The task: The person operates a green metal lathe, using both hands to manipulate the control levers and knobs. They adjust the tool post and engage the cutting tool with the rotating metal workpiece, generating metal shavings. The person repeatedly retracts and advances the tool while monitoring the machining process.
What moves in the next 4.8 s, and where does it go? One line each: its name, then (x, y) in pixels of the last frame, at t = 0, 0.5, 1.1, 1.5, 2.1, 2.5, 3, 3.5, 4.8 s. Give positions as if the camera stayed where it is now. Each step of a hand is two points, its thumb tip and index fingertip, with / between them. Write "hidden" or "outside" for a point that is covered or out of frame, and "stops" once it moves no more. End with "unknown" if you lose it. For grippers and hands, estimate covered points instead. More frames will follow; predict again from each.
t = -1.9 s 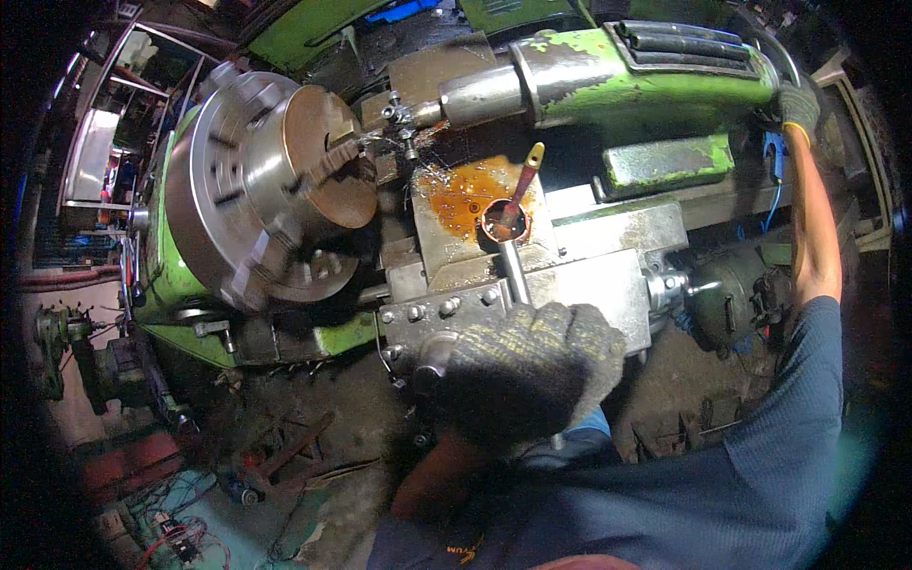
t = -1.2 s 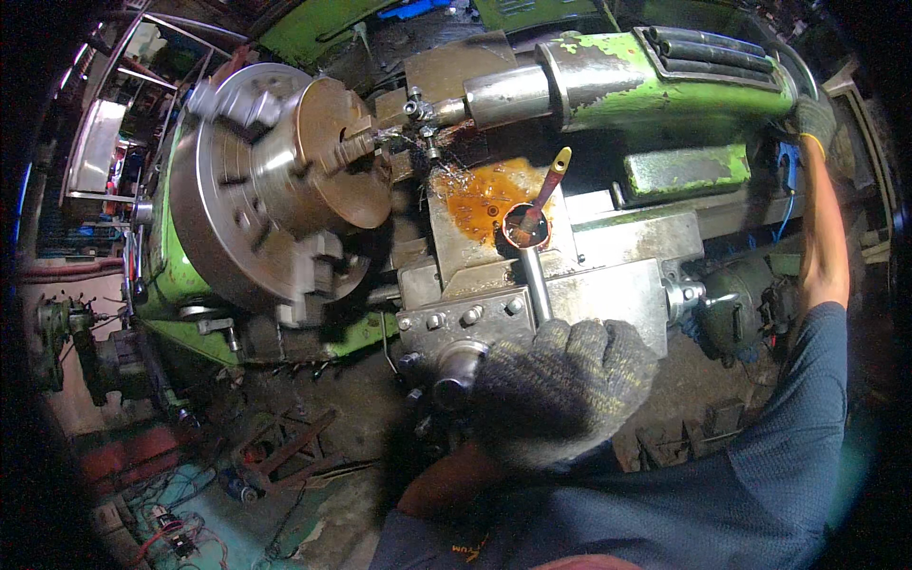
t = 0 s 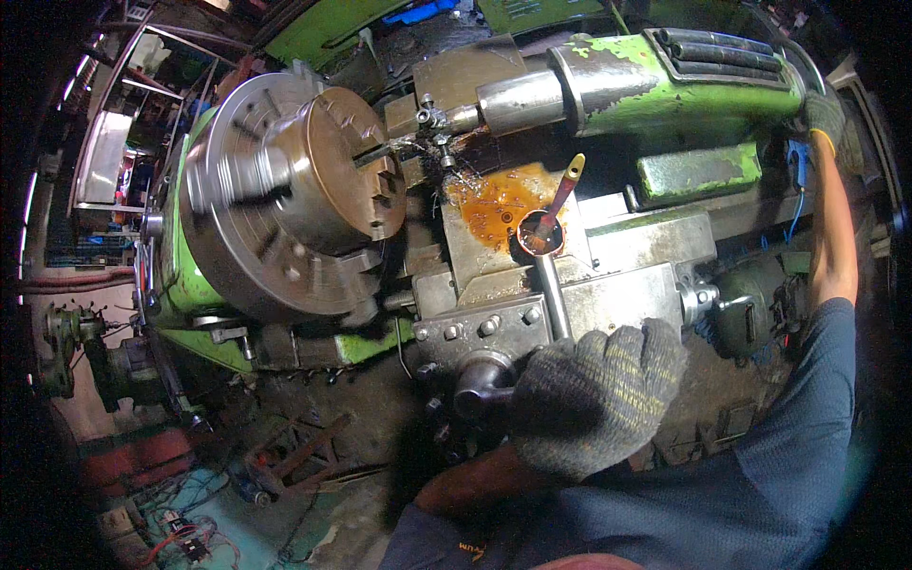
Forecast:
tailstock handwheel: (808, 81) (807, 82) (811, 86) (810, 86) (811, 87) (810, 85) (819, 90) stops
left hand: (649, 378)/(650, 340) (662, 371)/(646, 343) (648, 381)/(649, 334) (648, 383)/(647, 333) (644, 380)/(648, 335) (622, 395)/(628, 351) (570, 420)/(574, 380) (628, 375)/(628, 336) (418, 379)/(417, 379)
right hand: (808, 87)/(817, 86) (812, 91)/(819, 89) (811, 91)/(818, 89) (811, 94)/(818, 91) (810, 93)/(819, 89) (811, 92)/(818, 92) (824, 98)/(832, 103) (812, 83)/(818, 89) (765, 228)/(779, 212)

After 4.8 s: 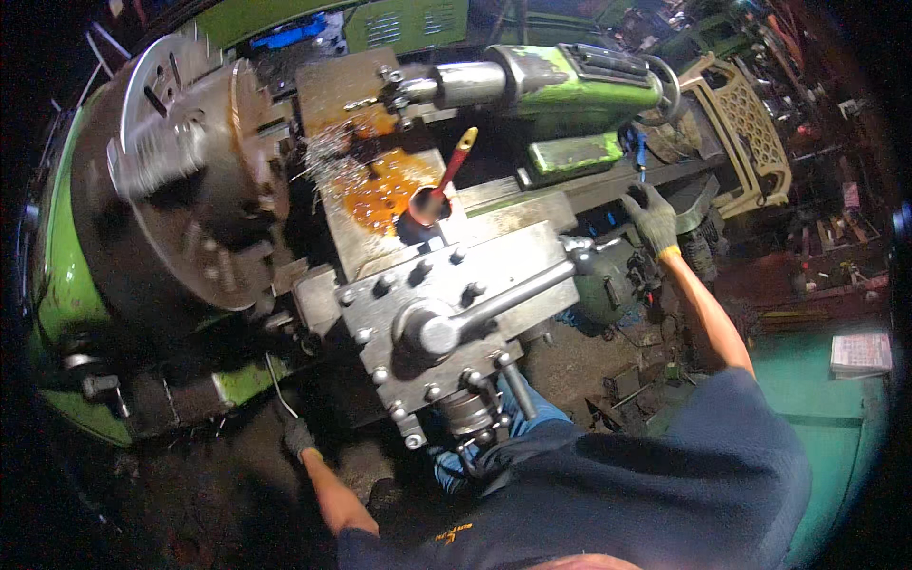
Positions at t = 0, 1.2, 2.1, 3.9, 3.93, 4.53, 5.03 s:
blue air blow gun: (636, 144) (679, 161) (460, 102) (372, 95) (373, 92) (365, 98) (651, 203)
thin bent control lever: (279, 392) hidden (384, 458) hidden hidden hidden hidden
left hand: (302, 418)/(299, 420) (438, 277)/(411, 270) (387, 267)/(373, 280) (379, 274)/(375, 292) (380, 275)/(375, 292) (380, 286)/(374, 295) (345, 306)/(334, 306)
right hand: (618, 190)/(628, 177) (660, 180)/(646, 156) (482, 138)/(483, 122) (405, 139)/(417, 124) (403, 139)/(415, 124) (402, 141)/(412, 131) (620, 230)/(624, 224)

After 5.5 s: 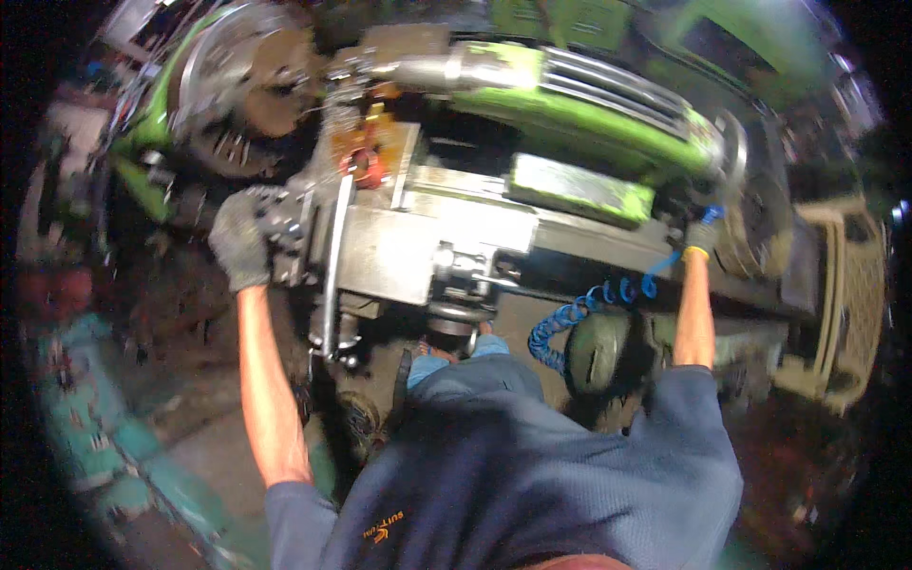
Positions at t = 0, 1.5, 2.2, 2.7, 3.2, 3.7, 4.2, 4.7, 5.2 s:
blue air blow gun: (711, 215) hidden (685, 222) stops
T-handle chuck key: hidden hidden hidden hidden hidden (217, 221) (145, 179) (112, 153) (116, 133)
round steel lathe chuck: (245, 85) (245, 85) (245, 85) (245, 85) (256, 83) (233, 84) (242, 77) (224, 88) (241, 86)
left hand: (242, 199)/(253, 196) (274, 259)/(272, 264) (244, 240)/(240, 236) (137, 119)/(138, 109) (208, 214)/(207, 195) (219, 204)/(218, 196) (153, 192)/(156, 190) (108, 152)/(115, 142) (119, 133)/(121, 121)
right hand: (682, 216)/(686, 218) (481, 416)/(501, 404) (492, 405)/(507, 395) (274, 197)/(274, 155) (216, 22)/(235, 2) (200, 61)/(202, 52) (196, 164)/(190, 154) (164, 115)/(166, 84) (177, 71)/(184, 43)

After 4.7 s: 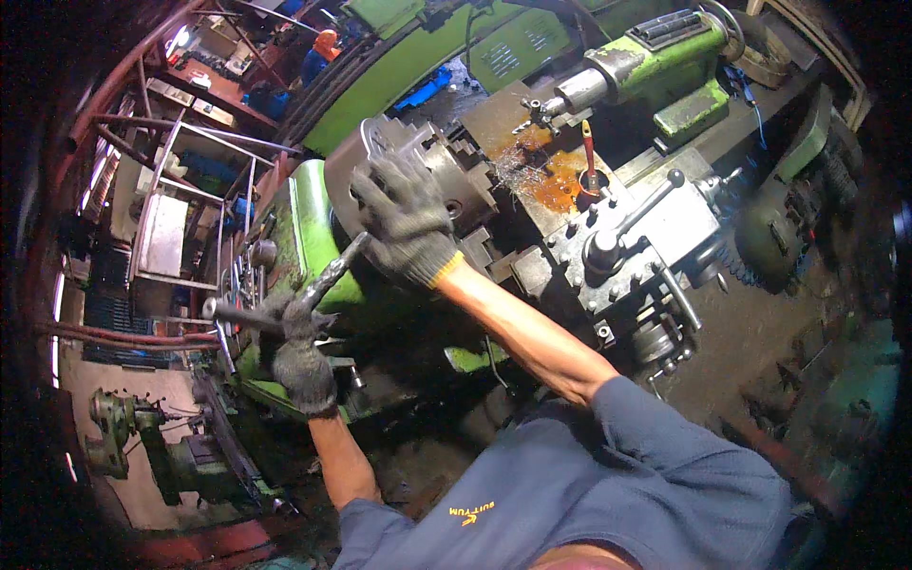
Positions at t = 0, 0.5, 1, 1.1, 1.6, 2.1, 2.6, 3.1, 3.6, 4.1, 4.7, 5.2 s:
steel extension pipe: (664, 271) (664, 271) (664, 271) (664, 271) (655, 255) (734, 241) (585, 166) (547, 133) (546, 63) (498, 38) (610, 67) (691, 104)
T-handle chuck key: (292, 313) (287, 283) (380, 191) (391, 181) (392, 157) (383, 130) (391, 120) (387, 118) (399, 108) (373, 108) (370, 123) (364, 122)
left hand: (287, 310)/(286, 302) (297, 278)/(288, 268) (390, 209)/(393, 180) (395, 196)/(400, 174) (404, 167)/(401, 150) (409, 130)/(394, 122) (431, 119)/(405, 117) (432, 119)/(410, 112) (371, 128)/(377, 113) (366, 106)/(346, 122) (354, 155)/(342, 155) (364, 154)/(356, 154)
right hand: (367, 230)/(364, 182) (350, 183)/(342, 152) (691, 214)/(699, 203) (680, 249)/(693, 240) (651, 261)/(661, 254) (742, 278)/(741, 269) (634, 200)/(641, 179) (598, 156)/(601, 130) (589, 63)/(588, 48) (559, 26)/(562, 14) outside (708, 146)/(720, 153)

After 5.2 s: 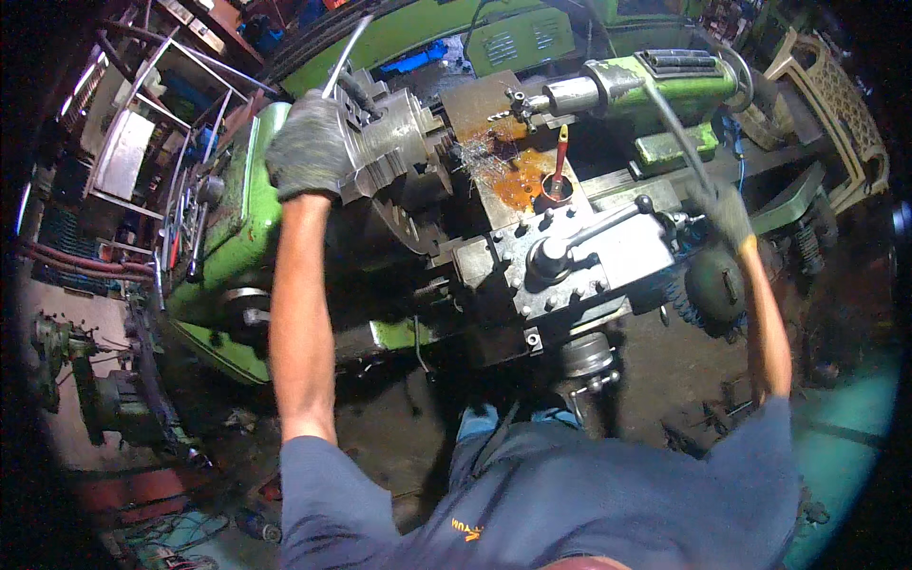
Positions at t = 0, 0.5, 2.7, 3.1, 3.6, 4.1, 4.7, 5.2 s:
steel extension pipe: (681, 137) (635, 256) (625, 261) stops
T-handle chuck key: (339, 71) (356, 61) (382, 60) (354, 72) (326, 76) (330, 89) stops
short steel cylindrical workpiece: hidden hidden (528, 91) (734, 323) (779, 187) (728, 115) (711, 68) hidden
left hand: (330, 104)/(322, 102) (381, 45)/(393, 41) (366, 75)/(366, 64) (341, 76)/(343, 59) (321, 78)/(319, 62) (317, 90)/(316, 70) stops
right hand: (687, 182)/(697, 192) (649, 298)/(655, 301) (544, 88)/(543, 85) (751, 323)/(742, 318) (794, 195)/(785, 188) (727, 109)/(727, 112) (705, 70)/(706, 58) (715, 64)/(719, 62)

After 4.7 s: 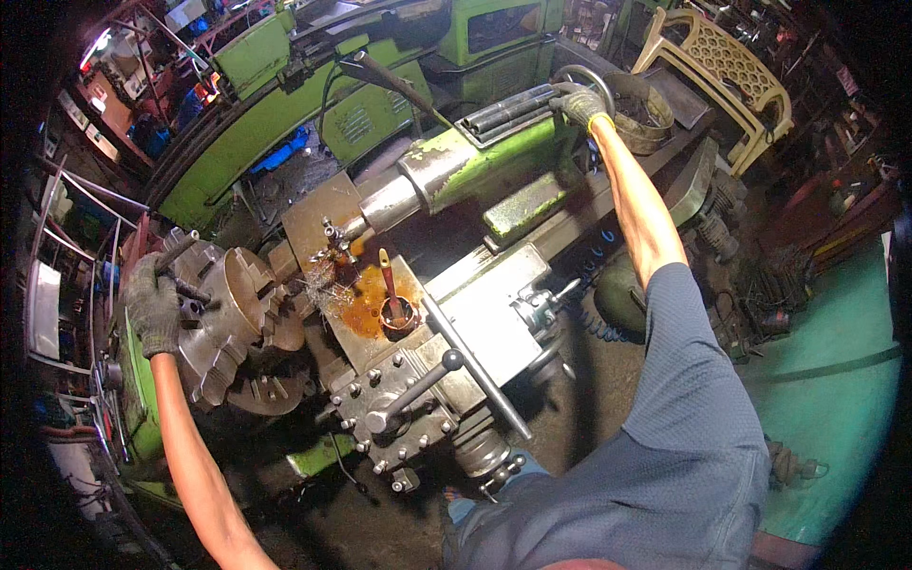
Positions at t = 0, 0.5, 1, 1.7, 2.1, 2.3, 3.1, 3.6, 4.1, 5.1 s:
T-handle chuck key: (165, 274) (168, 270) (168, 260) (161, 258) (156, 263) (156, 263) (182, 255) (183, 264) (180, 271) (164, 255)
short steel cylindrical workpiece: hidden (565, 93) (520, 293) (510, 315) (539, 308) (549, 318) (533, 261) (300, 257) hidden (293, 281)
left hand: (158, 279)/(155, 256) (158, 279)/(155, 256) (157, 261)/(152, 243) (154, 263)/(152, 243) (150, 263)/(148, 240) (149, 266)/(149, 244) (173, 262)/(170, 236) (183, 276)/(179, 256) (187, 283)/(184, 264) (157, 238)/(147, 234)
right hand: (551, 104)/(551, 88) (556, 99)/(562, 92) (505, 304)/(521, 284) (495, 328)/(513, 309) (562, 300)/(547, 306) (570, 311)/(553, 314) (523, 288)/(518, 262) (325, 268)/(301, 261) (309, 275)/(307, 268) (307, 284)/(299, 272)

